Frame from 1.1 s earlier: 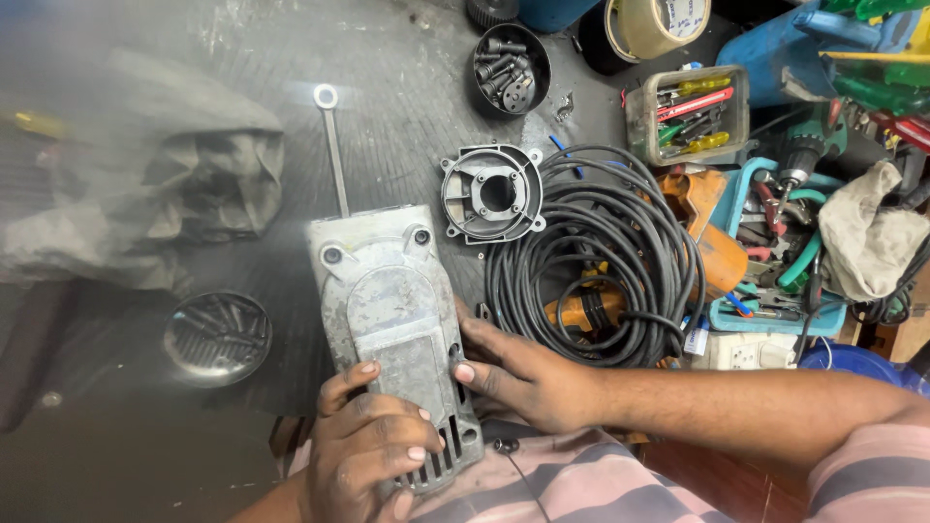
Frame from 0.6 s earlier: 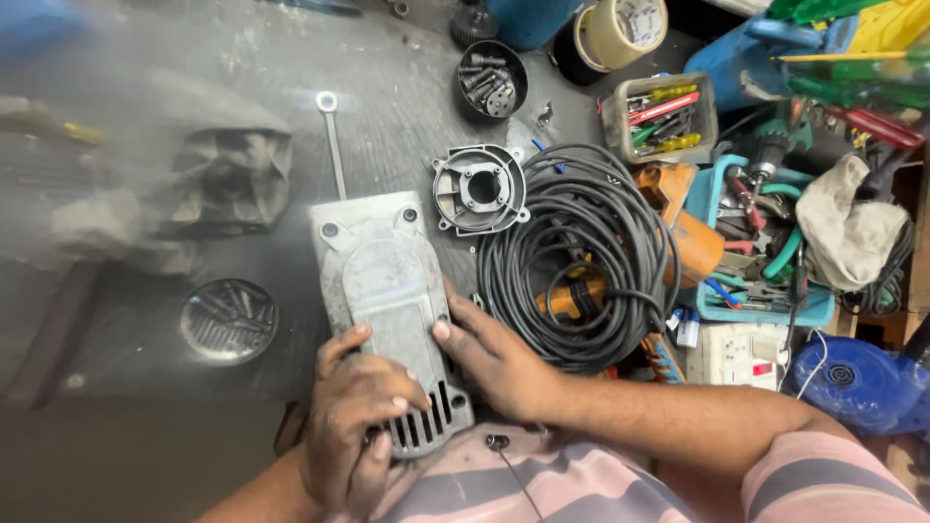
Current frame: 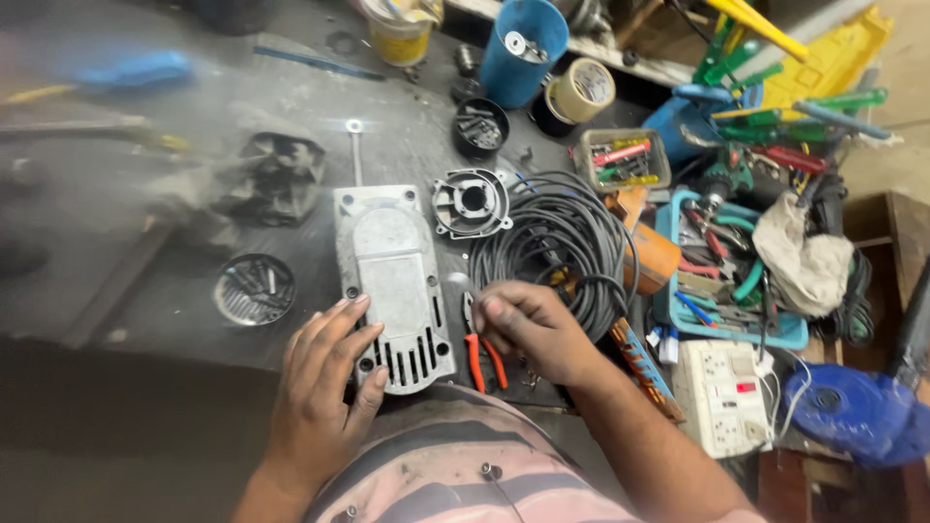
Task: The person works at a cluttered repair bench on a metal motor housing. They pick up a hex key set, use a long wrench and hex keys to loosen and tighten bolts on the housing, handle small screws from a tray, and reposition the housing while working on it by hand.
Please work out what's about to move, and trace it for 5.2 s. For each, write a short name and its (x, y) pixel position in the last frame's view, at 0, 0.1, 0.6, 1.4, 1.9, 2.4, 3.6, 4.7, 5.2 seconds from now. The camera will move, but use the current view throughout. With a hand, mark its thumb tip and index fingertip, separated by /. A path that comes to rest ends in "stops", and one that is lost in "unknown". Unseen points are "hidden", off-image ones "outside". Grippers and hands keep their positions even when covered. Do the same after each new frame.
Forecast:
grey metal motor housing: (392, 288) (390, 290) (390, 295) (385, 283) (382, 279) (375, 267) (374, 276) (384, 278) (392, 231)
long silver hex key: hidden (450, 294) (314, 291) hidden hidden (288, 258) (366, 307) (328, 235) (372, 297)
left hand: (382, 368)/(376, 325) (385, 370)/(380, 329) (306, 303)/(303, 276) (355, 302)/(346, 299) (327, 327)/(342, 287) (237, 235)/(232, 217) (454, 394)/(458, 381) (304, 173)/(314, 158) (464, 353)/(469, 323)
right hand: (475, 304)/(462, 318) (468, 316)/(443, 301) (403, 398)/(424, 392) (354, 399)/(400, 273) (344, 370)/(387, 255) (341, 359)/(399, 241) (355, 243)/(357, 188) (371, 233)/(394, 146) (488, 223)/(479, 137)

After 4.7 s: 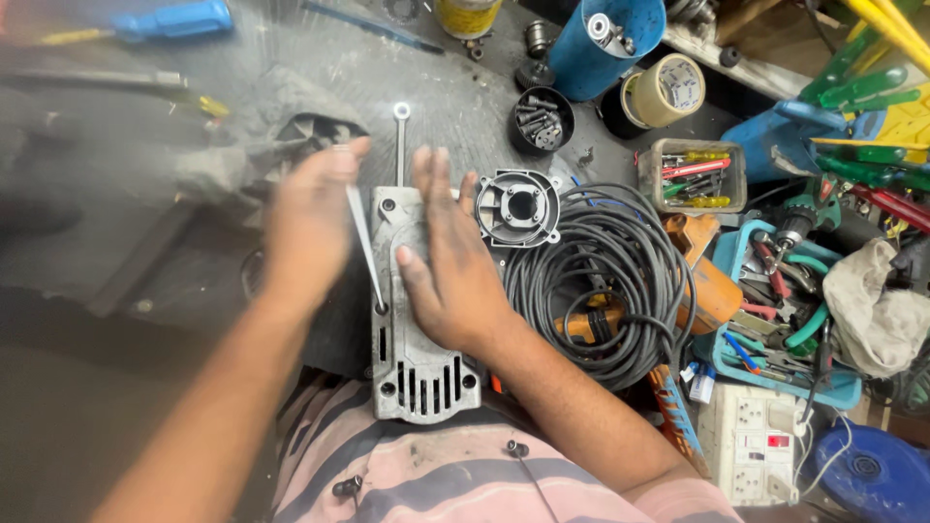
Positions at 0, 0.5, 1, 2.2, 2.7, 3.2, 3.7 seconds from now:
grey metal motor housing: (418, 305) (438, 287) (400, 297) (412, 299) (418, 302) (408, 307) (412, 315)
long silver hex key: (363, 244) (402, 321) (385, 343) (339, 220) (319, 188) (328, 207) (379, 209)
left hand: (345, 169)/(358, 149) (492, 387)/(501, 354) (470, 435)/(460, 416) (334, 166)/(352, 162) (423, 349)/(352, 264) (420, 347)/(364, 270) (426, 344)/(353, 268)
right hand: (410, 252)/(450, 161) (552, 297)/(556, 182) (352, 239)/(379, 181) (386, 234)/(394, 166) (387, 297)/(337, 256) (369, 275)/(358, 237) (381, 261)/(386, 233)

